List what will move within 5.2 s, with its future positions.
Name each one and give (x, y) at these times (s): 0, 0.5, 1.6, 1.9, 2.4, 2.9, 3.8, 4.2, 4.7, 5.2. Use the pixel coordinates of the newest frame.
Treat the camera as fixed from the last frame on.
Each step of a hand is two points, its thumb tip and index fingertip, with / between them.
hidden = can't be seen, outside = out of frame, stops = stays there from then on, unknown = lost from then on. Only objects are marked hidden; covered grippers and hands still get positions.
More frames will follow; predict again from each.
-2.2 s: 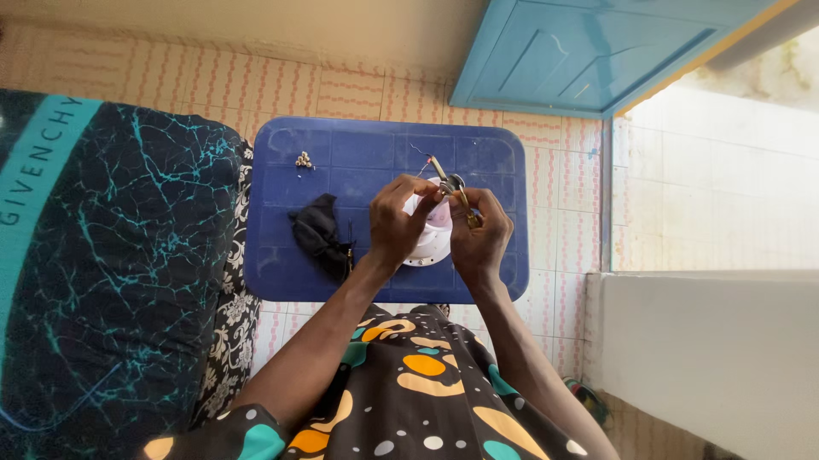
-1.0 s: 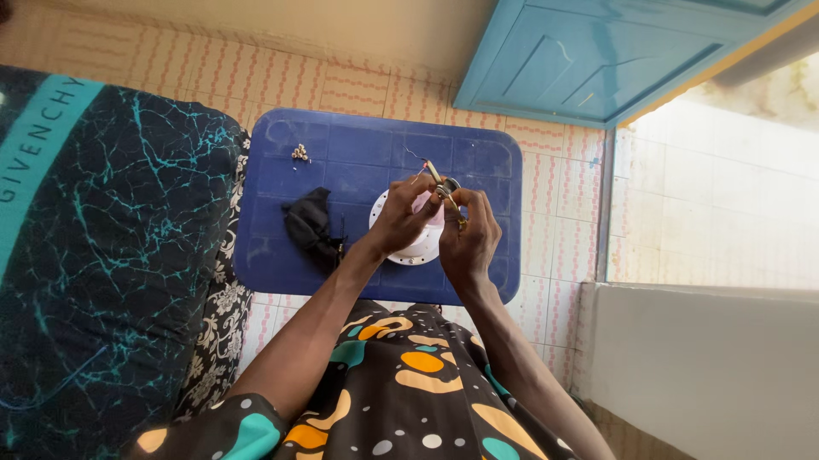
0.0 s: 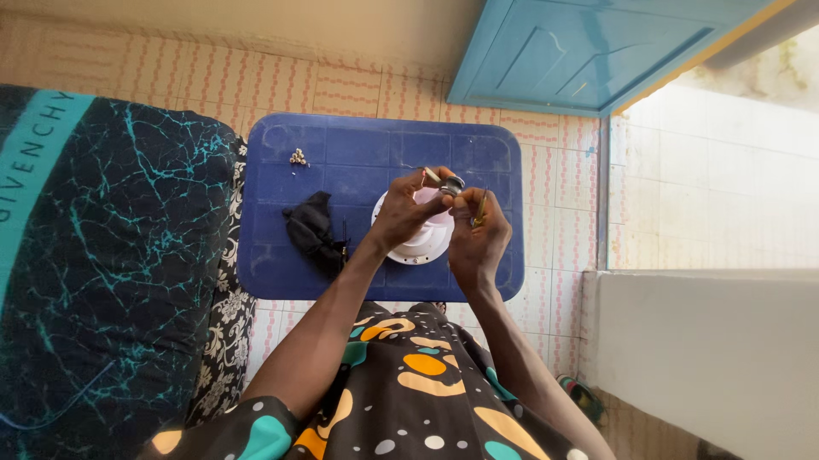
yellow-handled screwdriver: (480, 208) (487, 209) (504, 205) (512, 204) (481, 230) (447, 228) (401, 243) (355, 223) (333, 194) (327, 192)
thin metal cotter pin: hidden hidden (476, 199) (475, 205) (449, 219) (426, 232) (384, 248) (328, 226) (298, 185) (299, 187)
left hand: (452, 202)/(454, 186) (449, 200)/(452, 181) (470, 204)/(464, 179) (473, 208)/(471, 182) (440, 203)/(414, 166) (424, 233)/(417, 227) (381, 245)/(386, 248) (328, 220)/(333, 224) (298, 193)/(308, 195) (303, 198)/(309, 194)
right hand: (457, 194)/(458, 203) (465, 194)/(465, 202) (483, 193)/(476, 200) (496, 191)/(487, 199) (472, 211)/(462, 219) (434, 223)/(427, 232) (387, 242)/(386, 254) (341, 222)/(340, 239) (313, 196)/(310, 200) (309, 196)/(311, 201)

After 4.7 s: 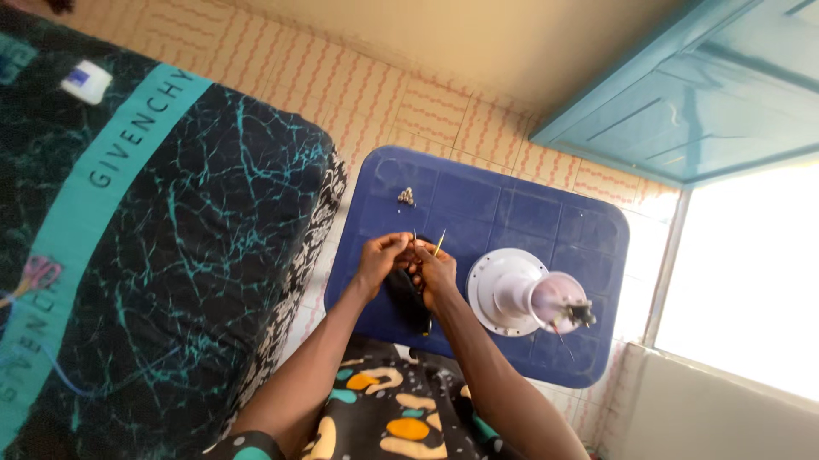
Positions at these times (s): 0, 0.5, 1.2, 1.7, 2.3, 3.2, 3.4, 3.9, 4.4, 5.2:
yellow-handled screwdriver: (438, 245) (422, 232) (424, 234) (441, 280) (491, 291) (610, 315) (610, 315) (600, 313) (577, 327) (469, 269)
white ceiling fan motor with downrod: (531, 298) (531, 298) (531, 298) (531, 298) (531, 298) (551, 307) (549, 307) (544, 303) (535, 300) (535, 300)
thin metal cotter pin: (415, 236) (404, 229) (405, 216) stops
short metal bolt: hidden hidden hidden hidden hidden hidden hidden (569, 281) (554, 261) (444, 264)
left hand: (405, 238)/(413, 239) (399, 235)/(404, 230) (392, 246)/(402, 238) (426, 272)/(428, 267) (497, 246)/(497, 245) (566, 278)/(569, 273) (564, 276)/(567, 273) (566, 271)/(566, 269) (547, 253)/(549, 249) (438, 260)/(442, 256)
right hand: (418, 243)/(413, 244) (404, 233)/(404, 237) (411, 235)/(413, 235) (431, 280)/(428, 277) (547, 327)/(543, 338) (591, 303)/(580, 298) (590, 302)/(580, 296) (582, 303)/(573, 293) (562, 319)/(555, 317) (456, 266)/(442, 271)

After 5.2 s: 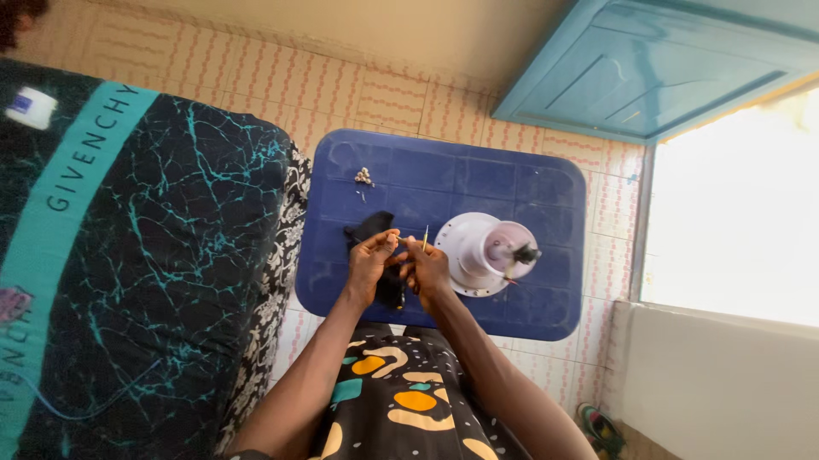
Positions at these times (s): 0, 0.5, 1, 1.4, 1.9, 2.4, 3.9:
yellow-handled screwdriver: (425, 241) (409, 221) (404, 213) (400, 212) (399, 216) (416, 246) (537, 234)
short metal bolt: (398, 239) (378, 218) (377, 213) stops
left hand: (393, 236)/(399, 232) (373, 222)/(375, 216) (370, 224)/(375, 214) (370, 227)/(369, 214) (371, 233)/(375, 218) (399, 252)/(402, 244) (498, 242)/(497, 238)
right hand: (411, 239)/(399, 247) (390, 220)/(389, 220) (383, 213)/(388, 212) (379, 215)/(383, 215) (385, 220)/(389, 218) (406, 249)/(408, 246) (525, 237)/(519, 237)

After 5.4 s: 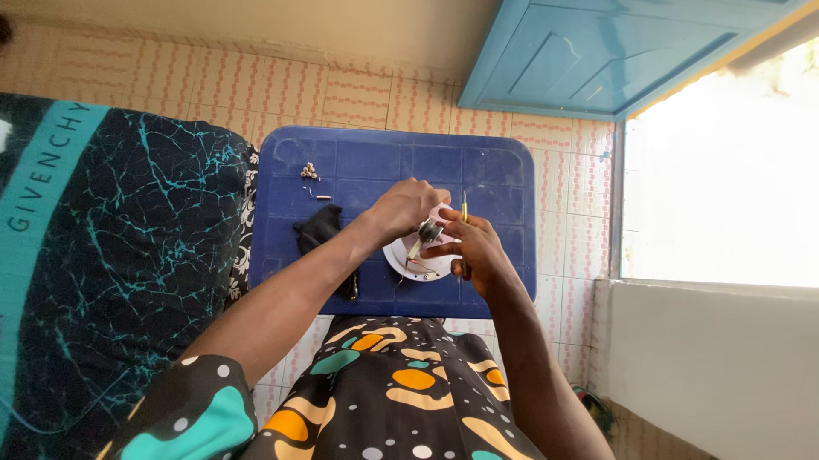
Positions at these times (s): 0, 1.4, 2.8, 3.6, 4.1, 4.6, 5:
yellow-handled screwdriver: (465, 224) (465, 268) stops
white ceiling fan motor with downrod: (422, 243) (432, 235) (435, 240) (441, 234) (439, 233) (426, 235) (426, 235)
left hand: (435, 215)/(443, 202) (422, 237)/(435, 212) (444, 211)/(446, 210) (446, 205)/(445, 206) (436, 201)/(437, 199) (401, 226)/(409, 215) (368, 255)/(374, 256)
right hand: (450, 225)/(442, 214) (478, 212)/(479, 206) (449, 231)/(451, 218) (470, 235)/(469, 225) (490, 239)/(485, 228) (413, 299)/(410, 290) (372, 265)/(372, 263)

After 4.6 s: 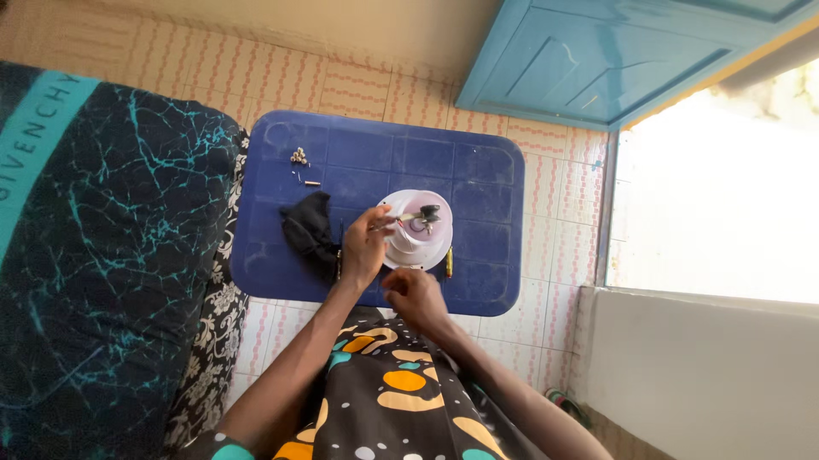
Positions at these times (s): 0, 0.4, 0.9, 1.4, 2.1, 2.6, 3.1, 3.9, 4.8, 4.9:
yellow-handled screwdriver: (449, 261) (449, 261) (449, 261) (449, 261) (449, 261) (449, 261) (449, 261) (445, 250) (468, 246) (450, 246)
small metal washer: hidden (350, 248) (315, 219) (305, 214) (295, 197) (288, 185) stops
left hand: (381, 220)/(391, 209) (347, 247)/(353, 249) (311, 219)/(313, 217) (304, 214)/(305, 215) (294, 203)/(296, 206) (287, 198)/(284, 202) (375, 242)/(371, 211) (424, 212)/(412, 196) (385, 207)/(393, 198) (385, 205)/(394, 199)
right hand: (389, 293)/(387, 284) (351, 257)/(351, 255) (320, 221)/(317, 223) (315, 217)/(320, 214) (311, 203)/(317, 208) (306, 213)/(310, 210) (364, 287)/(373, 298) (438, 257)/(449, 250) (473, 246)/(457, 239) (455, 247)/(440, 242)

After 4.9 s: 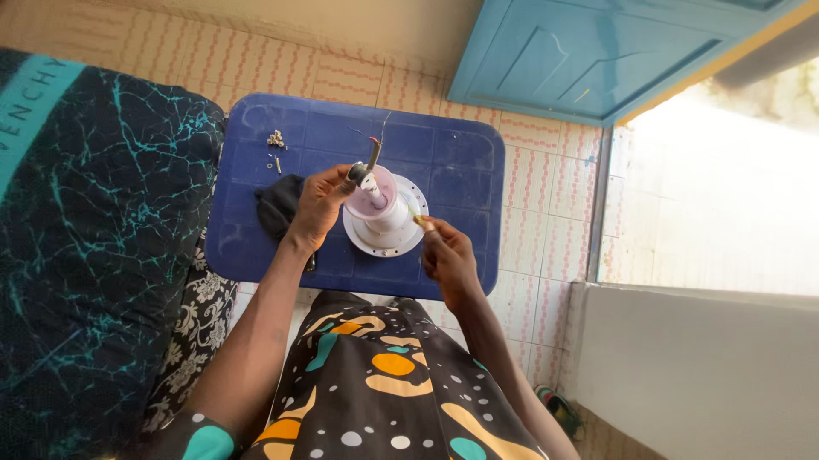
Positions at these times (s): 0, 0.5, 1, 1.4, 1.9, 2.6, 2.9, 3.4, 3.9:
yellow-handled screwdriver: (421, 221) (389, 218) (387, 221) (387, 218) (385, 214) (398, 207) (401, 217) (405, 209) (409, 202)
left hand: (357, 180)/(369, 176) (355, 183)/(367, 182) (354, 182)/(368, 182) (364, 183)/(375, 187) (370, 180)/(383, 184) (383, 169)/(394, 172) (385, 178)/(396, 181) (389, 175)/(400, 182) (392, 175)/(401, 177)
right hand: (430, 226)/(416, 222) (406, 224)/(388, 217) (405, 231)/(376, 220) (401, 223)/(374, 215) (391, 223)/(373, 222) (400, 215)/(396, 204) (409, 217)/(383, 214) (406, 212)/(398, 234) (411, 208)/(417, 211)

